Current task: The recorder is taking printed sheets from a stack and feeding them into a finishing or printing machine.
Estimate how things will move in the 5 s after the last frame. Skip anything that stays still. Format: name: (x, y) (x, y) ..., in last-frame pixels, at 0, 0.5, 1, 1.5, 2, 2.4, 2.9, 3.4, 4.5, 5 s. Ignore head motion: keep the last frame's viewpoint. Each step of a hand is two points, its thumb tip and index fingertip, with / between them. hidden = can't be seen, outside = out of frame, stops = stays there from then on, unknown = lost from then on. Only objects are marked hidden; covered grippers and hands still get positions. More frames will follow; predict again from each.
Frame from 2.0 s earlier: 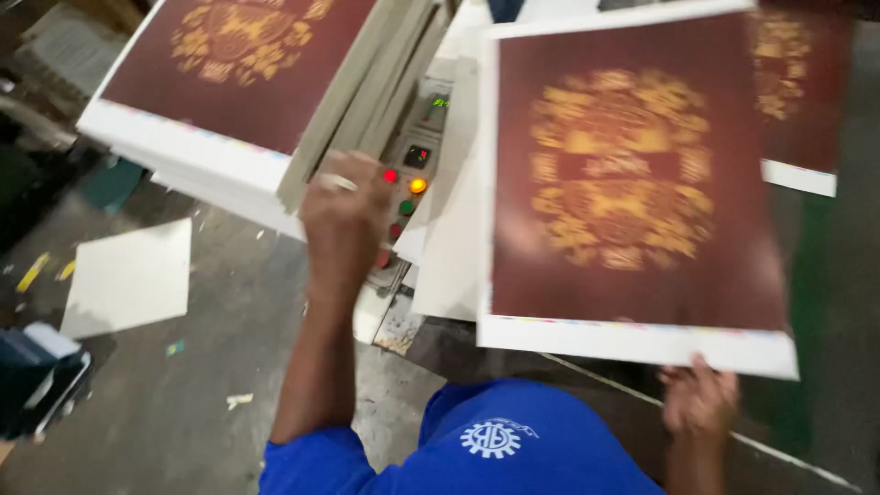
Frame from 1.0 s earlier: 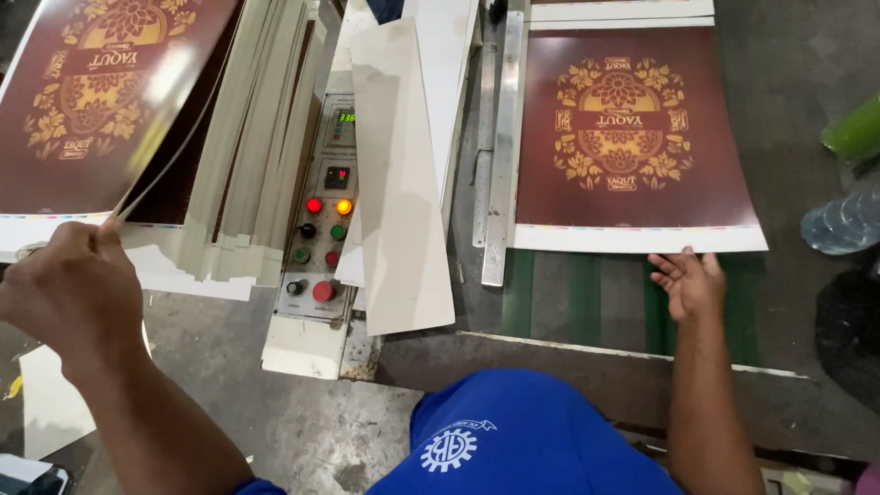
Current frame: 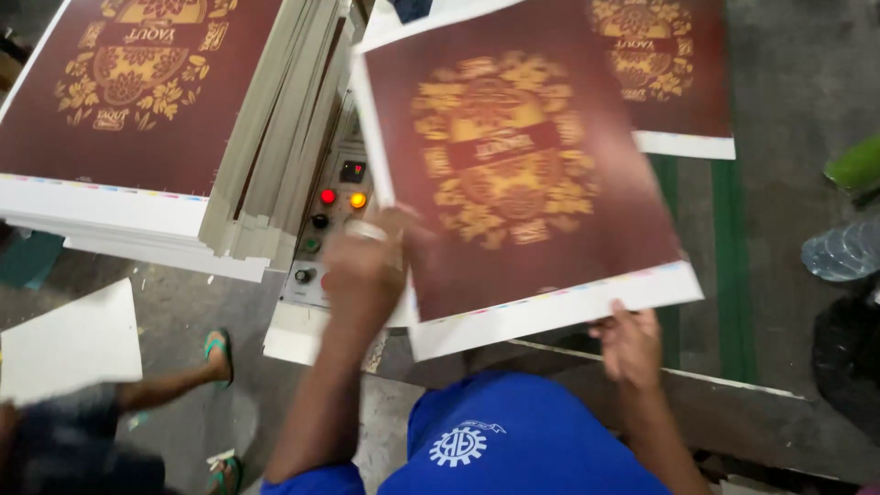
maroon and gold printed sheet: (506, 158) (649, 206) (651, 162) (625, 95) (625, 95) (625, 95) (625, 95) (625, 95) hidden hidden
maroon and gold printed sheet: (144, 55) (144, 55) (186, 54) (136, 74) (414, 98) (651, 168) (649, 207) (648, 137) (636, 32) (636, 32)
maroon and gold printed sheet: hidden hidden hidden hidden (173, 123) (211, 106) (230, 110) (228, 115) (620, 207) (636, 199)
maroon and gold printed sheet: hidden hidden hidden hidden (51, 108) (51, 108) (51, 108) (51, 108) (51, 108) (152, 39)
left hand: (405, 232)/(412, 227) (211, 221)/(173, 209) (170, 208)/(158, 230) (140, 162)/(147, 177) (582, 299)/(561, 254) (323, 256)/(303, 215) (285, 245)/(288, 225) (301, 244)/(296, 235) (226, 199)/(162, 196) (116, 190)/(120, 201)
right hand: (617, 302)/(619, 289) (718, 363)/(724, 357) (696, 294)/(694, 289) (634, 293)/(637, 275) (515, 312)/(521, 271) (707, 318)/(713, 307) (707, 346)/(720, 331) (694, 265)/(690, 262) (717, 357)/(725, 342) (707, 339)/(722, 328)

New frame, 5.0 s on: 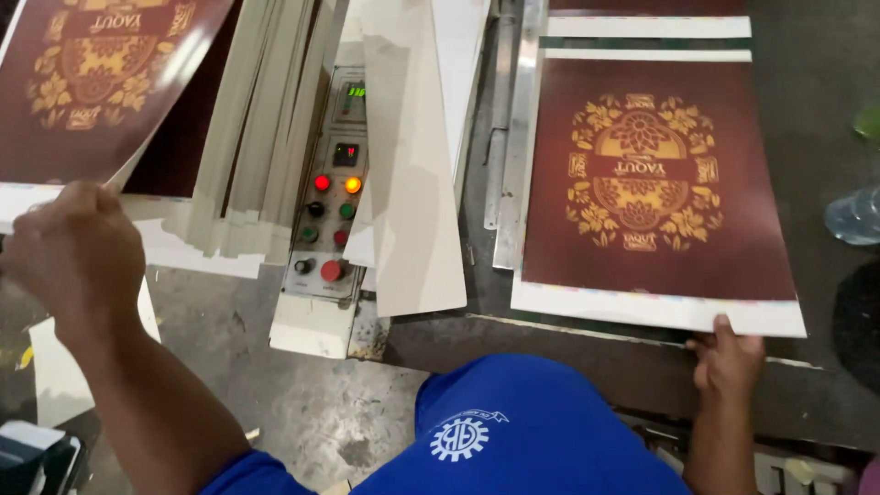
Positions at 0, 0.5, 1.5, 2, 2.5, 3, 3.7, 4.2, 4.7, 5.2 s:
maroon and gold printed sheet: (643, 176) (649, 2) (649, 2) (649, 2) (649, 2) hidden hidden hidden hidden hidden
maroon and gold printed sheet: (107, 48) (192, 113) (441, 153) (660, 186) (659, 138) outside outside outside outside hidden
maroon and gold printed sheet: hidden (42, 107) (42, 107) (42, 107) (165, 45) (214, 111) (449, 138) (661, 195) (659, 131) (698, 56)
maroon and gold printed sheet: hidden hidden hidden hidden hidden outside outside outside (186, 35) (446, 61)
left hand: (96, 211)/(102, 222) (310, 237)/(310, 246) (477, 278)/(470, 252) (201, 202)/(133, 196) (161, 198)/(149, 217) (302, 234)/(303, 232) (391, 233)/(376, 222) (217, 192)/(155, 191) (183, 192)/(171, 221) (348, 189)/(331, 206)
right hand: (721, 317)/(736, 305) (703, 276)/(706, 267) (589, 271)/(585, 256) (750, 348)/(761, 335) (722, 274)/(727, 263) (625, 262)/(623, 248) (588, 270)/(588, 260) (724, 345)/(740, 336) (698, 247)/(701, 240) (625, 246)/(621, 233)

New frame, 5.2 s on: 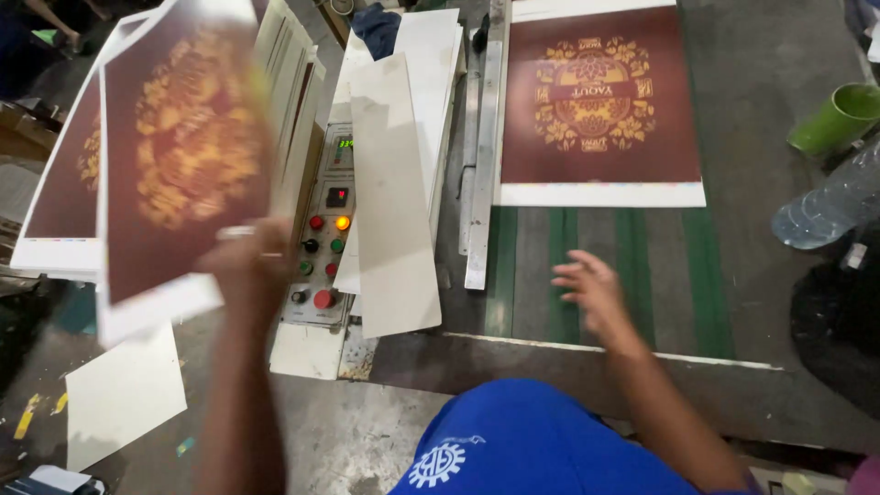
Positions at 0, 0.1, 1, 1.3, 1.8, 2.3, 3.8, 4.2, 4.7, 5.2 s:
maroon and gold printed sheet: (193, 138) (233, 180) (588, 190) (609, 200) (584, 129) (513, 61) (513, 61) hidden hidden hidden
maroon and gold printed sheet: (72, 172) (72, 172) (72, 172) (72, 172) (102, 112) (240, 172) (603, 143) (578, 52) stops
maroon and gold printed sheet: hidden hidden hidden hidden (169, 168) (169, 168) (116, 106) (216, 166) (419, 174) (609, 214)
left hand: (289, 228)/(276, 243) (406, 242)/(400, 249) (199, 234)/(141, 233) (167, 248)/(153, 246) (89, 252)/(100, 267) (437, 259)/(431, 275) (108, 238)/(102, 260) (384, 250)/(378, 267) (421, 271)/(418, 254) (189, 264)/(159, 258)
right hand: (575, 265)/(573, 253) (503, 295)/(496, 271) (686, 313)/(689, 295) (704, 333)/(719, 315) (653, 227)/(654, 222) (487, 312)/(484, 284) (663, 252)/(659, 247) (526, 295)/(522, 275) (560, 296)/(559, 289) (710, 355)/(714, 348)

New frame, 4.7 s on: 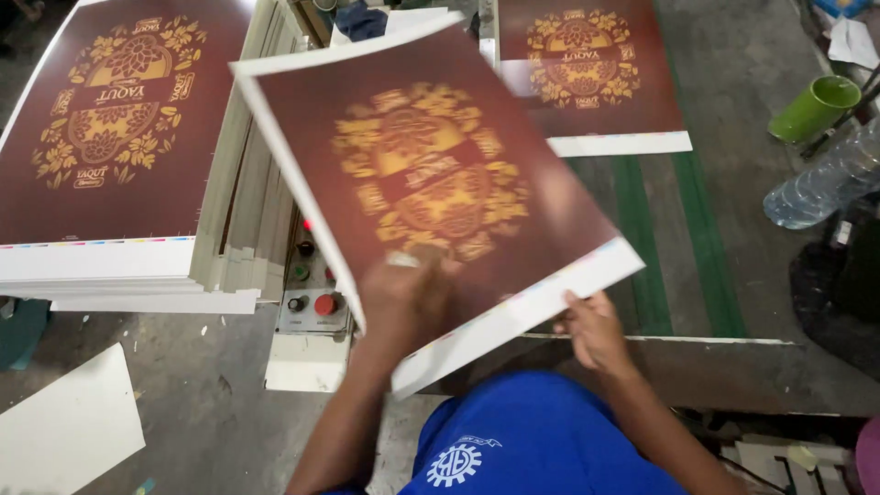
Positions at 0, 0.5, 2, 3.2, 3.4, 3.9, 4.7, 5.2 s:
maroon and gold printed sheet: (429, 176) (608, 214) (579, 61) (579, 61) (579, 61) hidden hidden hidden
maroon and gold printed sheet: (117, 103) (117, 103) (364, 173) (593, 161) (562, 39) stops
maroon and gold printed sheet: hidden hidden (107, 110) (142, 124) (170, 146) (336, 200) (595, 209) (595, 181)
maroon and gold printed sheet: hidden hidden hidden hidden (30, 131) (30, 131) (30, 131) (130, 86)
left hand: (441, 272)/(438, 254) (191, 272)/(157, 266) (549, 330)/(534, 294) (166, 261)/(170, 279) (259, 271)/(260, 279) (531, 286)/(512, 287) (177, 243)/(127, 263) (107, 239)/(101, 264)
right hand: (565, 295)/(562, 288) (703, 346)/(706, 339) (515, 321)/(507, 307) (671, 267)/(666, 263) (640, 278)/(633, 279) (521, 315)/(515, 304) (693, 346)/(696, 336) (670, 298)/(674, 290)

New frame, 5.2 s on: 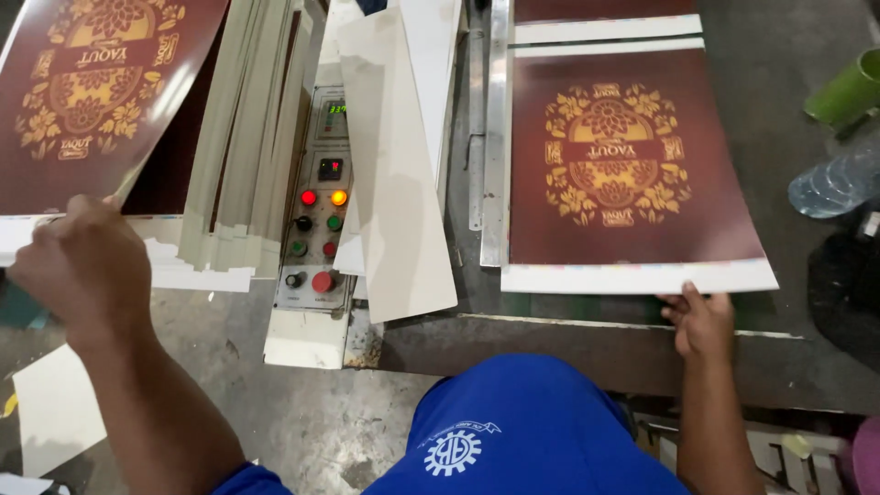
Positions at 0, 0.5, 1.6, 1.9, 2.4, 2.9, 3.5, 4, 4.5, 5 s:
maroon and gold printed sheet: (616, 158) (604, 15) (604, 15) (604, 15) (604, 15) hidden hidden hidden hidden hidden
maroon and gold printed sheet: (99, 69) (182, 142) (613, 183) (631, 194) (621, 126) (613, 45) (613, 45) (613, 45) (613, 45) hidden
maroon and gold printed sheet: (172, 151) (172, 151) (172, 151) (95, 74) (76, 74) (237, 131) (541, 145) (640, 206) (619, 138) (604, 16)
maroon and gold printed sheet: hidden hidden hidden hidden hidden (28, 127) (28, 127) (104, 148) (123, 168) (328, 136)
left hand: (103, 222)/(98, 248) (333, 240)/(324, 243) (182, 239)/(120, 241) (134, 230)/(125, 248) (87, 231)/(78, 247) (433, 235)/(419, 226) (293, 226)/(248, 197) (236, 304)/(191, 261) (222, 264)/(222, 259) (521, 253)/(510, 227)
right hand: (686, 282)/(691, 274) (601, 277)/(599, 260) (708, 323)/(713, 313) (716, 338)/(724, 325) (689, 250)/(681, 247) (533, 262)/(524, 242) (639, 292)/(640, 286) (726, 353)/(735, 343) (695, 248)/(691, 244) (521, 303)/(518, 267)

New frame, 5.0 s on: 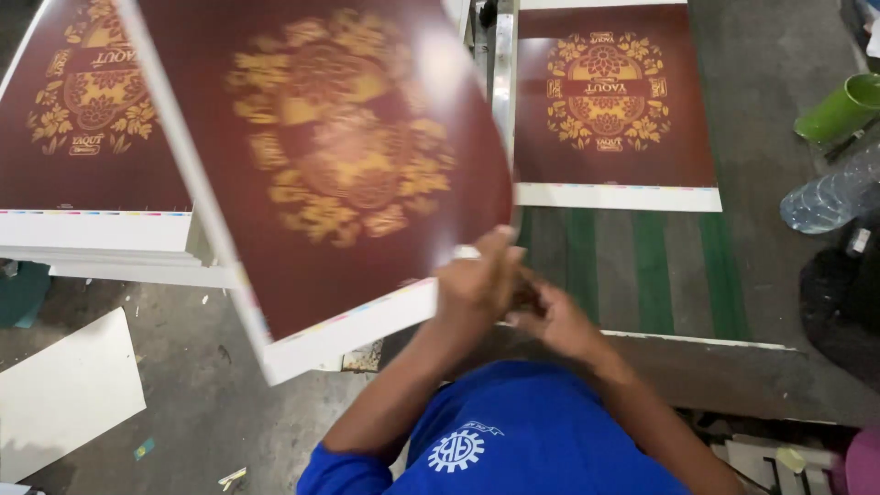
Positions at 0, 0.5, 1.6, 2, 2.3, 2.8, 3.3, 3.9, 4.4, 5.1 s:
maroon and gold printed sheet: (337, 131) (508, 179) (612, 150) (588, 23) (588, 23) (588, 23) (588, 23) (588, 23) hidden hidden
maroon and gold printed sheet: (93, 76) (93, 76) (117, 78) (262, 97) (383, 150) (546, 173) (629, 201) (613, 134) (591, 58) (591, 58)
maroon and gold printed sheet: hidden hidden (80, 69) (80, 69) (80, 69) (80, 69) (102, 80) (159, 87) (359, 136) (578, 191)
left hand: (516, 254)/(505, 228) (341, 228)/(329, 199) (114, 219)/(117, 236) (397, 246)/(390, 251) (554, 257)/(536, 264) (268, 209)/(249, 190) (170, 232)/(141, 248) (215, 212)/(207, 232) (542, 261)/(522, 274) (207, 209)/(146, 202)
right hand: (516, 307)/(513, 272) (610, 298)/(613, 286) (678, 266)/(682, 260) (612, 271)/(613, 258) (512, 317)/(506, 291) (631, 304)/(634, 298) (714, 345)/(717, 340) (673, 246)/(672, 243) (527, 306)/(520, 271) (670, 323)/(672, 315)

